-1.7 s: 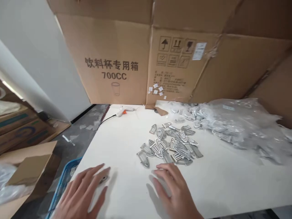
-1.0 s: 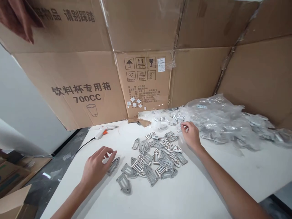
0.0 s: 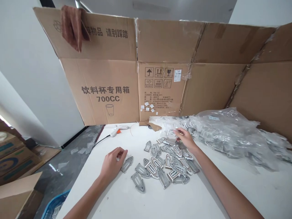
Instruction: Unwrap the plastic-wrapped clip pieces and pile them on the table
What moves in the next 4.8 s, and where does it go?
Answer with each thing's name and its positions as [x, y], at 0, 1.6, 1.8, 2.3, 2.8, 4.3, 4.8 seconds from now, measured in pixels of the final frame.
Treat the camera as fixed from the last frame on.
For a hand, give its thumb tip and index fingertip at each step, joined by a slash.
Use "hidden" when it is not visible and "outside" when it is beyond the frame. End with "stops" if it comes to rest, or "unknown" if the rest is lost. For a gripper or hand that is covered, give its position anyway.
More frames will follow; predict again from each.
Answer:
small clear clip wrapper: hidden hidden hidden [187, 133] [182, 141] [231, 159] hidden
right hand: [173, 131]/[175, 132] [227, 168]/[224, 165] [194, 140]/[187, 135] [189, 135]/[186, 134] [187, 139]/[183, 137] [237, 151]/[240, 150] [284, 208]/[290, 207]

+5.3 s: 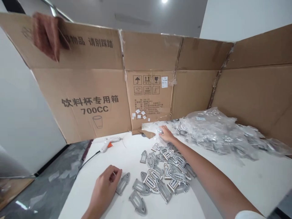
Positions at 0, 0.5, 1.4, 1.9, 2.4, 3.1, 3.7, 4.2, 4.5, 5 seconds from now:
small clear clip wrapper: [158, 130] [164, 136] [169, 149] [210, 155] hidden hidden hidden hidden hidden hidden
small clear clip wrapper: hidden hidden hidden hidden hidden [171, 136] [175, 144] [175, 144] [181, 148] hidden
left hand: [122, 169]/[119, 177] [123, 171]/[121, 179] [124, 173]/[124, 176] [125, 173]/[125, 175] [129, 172]/[128, 175] [126, 174]/[126, 179] [126, 174]/[126, 179] [126, 174]/[126, 179] [127, 174]/[126, 179] [129, 173]/[128, 177]
right hand: [161, 134]/[159, 129] [167, 135]/[166, 136] [175, 143]/[176, 146] [212, 154]/[214, 156] [223, 160]/[223, 158] [174, 135]/[175, 136] [177, 142]/[177, 140] [180, 140]/[178, 142] [187, 140]/[186, 143] unknown

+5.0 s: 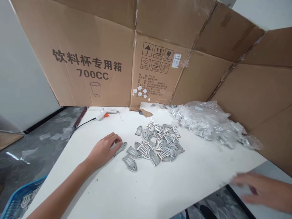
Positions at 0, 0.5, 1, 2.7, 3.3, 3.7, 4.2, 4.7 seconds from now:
pointed grey metal clip: hidden hidden [175, 130] [190, 145] stops
small clear clip wrapper: hidden hidden hidden hidden [176, 112] [175, 121] [177, 121] [176, 127]

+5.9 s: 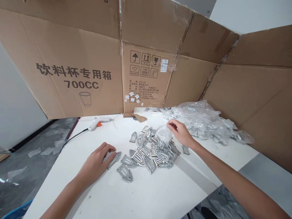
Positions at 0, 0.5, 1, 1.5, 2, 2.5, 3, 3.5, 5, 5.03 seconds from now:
large clear plastic bag: [199, 116] [199, 116] [199, 116] [199, 113] [200, 87] [171, 79] [130, 97] stops
small clear clip wrapper: [163, 134] [194, 130] hidden hidden hidden hidden hidden hidden hidden hidden
small clear clip wrapper: hidden hidden hidden hidden hidden hidden hidden [153, 121] [168, 130] [169, 128]
right hand: [166, 127]/[166, 130] [204, 126]/[202, 128] [241, 169]/[238, 169] [209, 119]/[204, 118] [215, 73]/[212, 70] [180, 55]/[177, 53] [150, 86]/[155, 83] [156, 120]/[158, 122] [170, 127]/[169, 129] [171, 125]/[169, 127]

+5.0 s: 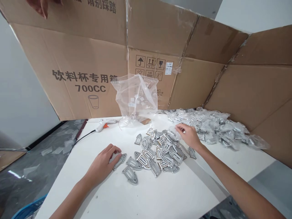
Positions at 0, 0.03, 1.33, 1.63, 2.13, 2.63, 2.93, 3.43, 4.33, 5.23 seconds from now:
small clear clip wrapper: [173, 133] [175, 130] [184, 144] [182, 140] [183, 130] hidden hidden hidden hidden hidden
small clear clip wrapper: hidden hidden hidden hidden hidden [199, 134] [198, 134] [195, 143] [188, 152] [191, 133]
right hand: [175, 129]/[174, 131] [176, 127]/[175, 129] [188, 147]/[182, 140] [185, 136]/[186, 137] [187, 126]/[194, 129] [244, 163]/[244, 162] [200, 139]/[196, 134] [199, 138]/[198, 141] [188, 149]/[188, 150] [202, 127]/[202, 129]

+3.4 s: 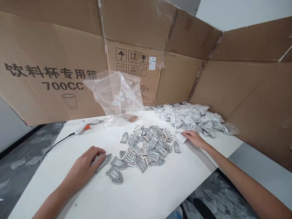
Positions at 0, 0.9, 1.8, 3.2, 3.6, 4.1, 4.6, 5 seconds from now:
small clear clip wrapper: [180, 137] [173, 147] [175, 129] hidden hidden hidden hidden hidden
small clear clip wrapper: hidden hidden hidden [179, 137] [179, 137] [177, 132] [176, 135] [183, 133]
right hand: [183, 133]/[183, 135] [172, 145]/[173, 145] [183, 122]/[184, 124] [183, 134]/[183, 134] [181, 134]/[180, 138] [182, 126]/[181, 129] [184, 127]/[184, 129] [188, 125]/[188, 127]

